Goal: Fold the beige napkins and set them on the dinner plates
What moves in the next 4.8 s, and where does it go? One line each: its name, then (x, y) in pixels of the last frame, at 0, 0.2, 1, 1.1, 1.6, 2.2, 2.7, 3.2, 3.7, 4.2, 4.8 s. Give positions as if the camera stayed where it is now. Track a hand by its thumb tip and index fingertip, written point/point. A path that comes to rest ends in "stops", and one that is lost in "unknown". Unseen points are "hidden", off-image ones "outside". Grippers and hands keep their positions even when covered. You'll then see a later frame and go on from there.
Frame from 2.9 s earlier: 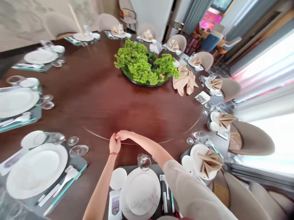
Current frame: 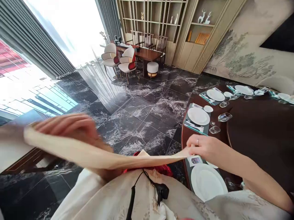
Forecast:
beige cloth napkin: (110, 159) (149, 135) (216, 114) (222, 115) (243, 116) outside outside (281, 153) (250, 153) (244, 154) (242, 152)
right hand: (190, 147)/(193, 156) (177, 120)/(175, 126) (231, 110)/(224, 115) (237, 111)/(229, 115) (264, 115)/(256, 118) outside outside (276, 173)/(271, 176) (237, 169)/(235, 169) (230, 166)/(230, 165) (229, 163)/(228, 160)

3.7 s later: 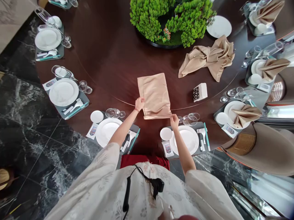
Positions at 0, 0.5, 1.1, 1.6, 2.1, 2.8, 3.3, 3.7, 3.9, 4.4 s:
beige cloth napkin: (155, 96) (155, 100) (154, 101) (156, 103) (153, 99) (152, 99) (151, 102) (149, 100) (150, 100) (153, 105)
right hand: (171, 117)/(171, 117) (171, 123)/(170, 124) (169, 127)/(167, 128) (171, 129)/(169, 129) (169, 122)/(166, 123) (168, 112)/(168, 112) (165, 114)/(167, 114) (163, 104)/(164, 107) (163, 107)/(163, 108) (166, 113)/(167, 114)

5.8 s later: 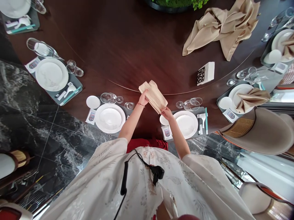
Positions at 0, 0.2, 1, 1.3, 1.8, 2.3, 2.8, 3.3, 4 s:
beige cloth napkin: (154, 97) (159, 97) (158, 90) (156, 87) (153, 86) (156, 87) (152, 97) (171, 125) (181, 122)
left hand: (147, 89)/(149, 88) (158, 98)/(159, 95) (155, 85)/(156, 85) (154, 81)/(152, 78) (154, 81)/(155, 78) (157, 81)/(159, 82) (148, 98)/(146, 89) (175, 136)/(175, 131) (179, 126)/(188, 124)
right hand: (160, 110)/(162, 108) (154, 109)/(155, 107) (163, 82)/(162, 87) (160, 89)/(163, 88) (157, 91)/(153, 90) (163, 94)/(162, 89) (156, 98)/(157, 95) (177, 131)/(177, 130) (184, 131)/(185, 127)

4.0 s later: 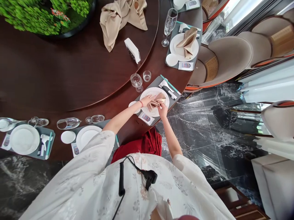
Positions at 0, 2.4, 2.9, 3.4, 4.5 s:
beige cloth napkin: (111, 23) hidden hidden (108, 107) (99, 134)

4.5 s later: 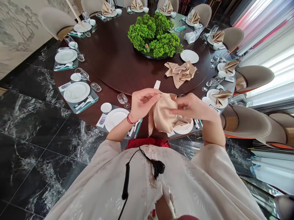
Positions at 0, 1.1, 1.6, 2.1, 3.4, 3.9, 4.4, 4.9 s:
beige cloth napkin: (163, 113) (124, 42) (126, 71) (130, 77) (130, 80) (130, 80) stops
left hand: (160, 97)/(158, 95) (111, 37)/(108, 37) (114, 52)/(112, 57) (121, 80)/(119, 80) (118, 96)/(119, 97) (119, 93)/(119, 96) (121, 95)/(119, 96) (118, 88)/(116, 90)
right hand: (169, 114)/(181, 112) (145, 40)/(145, 47) (138, 53)/(140, 57) (137, 84)/(137, 83) (137, 101)/(134, 101) (138, 95)/(138, 99) (135, 97)/(138, 98) (138, 91)/(139, 94)

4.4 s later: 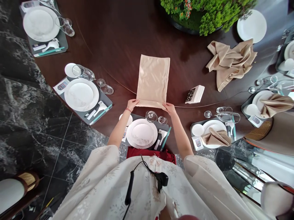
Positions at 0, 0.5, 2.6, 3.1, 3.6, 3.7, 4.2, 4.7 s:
beige cloth napkin: (153, 81) (153, 82) (149, 93) (164, 98) (158, 90) (156, 91) (156, 91) (153, 90)
left hand: (140, 99)/(138, 100) (138, 93)/(136, 95) (142, 85)/(144, 85) (161, 95)/(163, 94) (155, 87)/(155, 88) (155, 87)/(155, 90) (157, 97)/(156, 97) (157, 91)/(156, 91)
right hand: (161, 103)/(163, 104) (166, 96)/(166, 99) (154, 106)/(155, 104) (162, 91)/(161, 95) (164, 84)/(161, 87) (166, 86)/(164, 91) (160, 97)/(159, 92) (154, 98)/(151, 99)

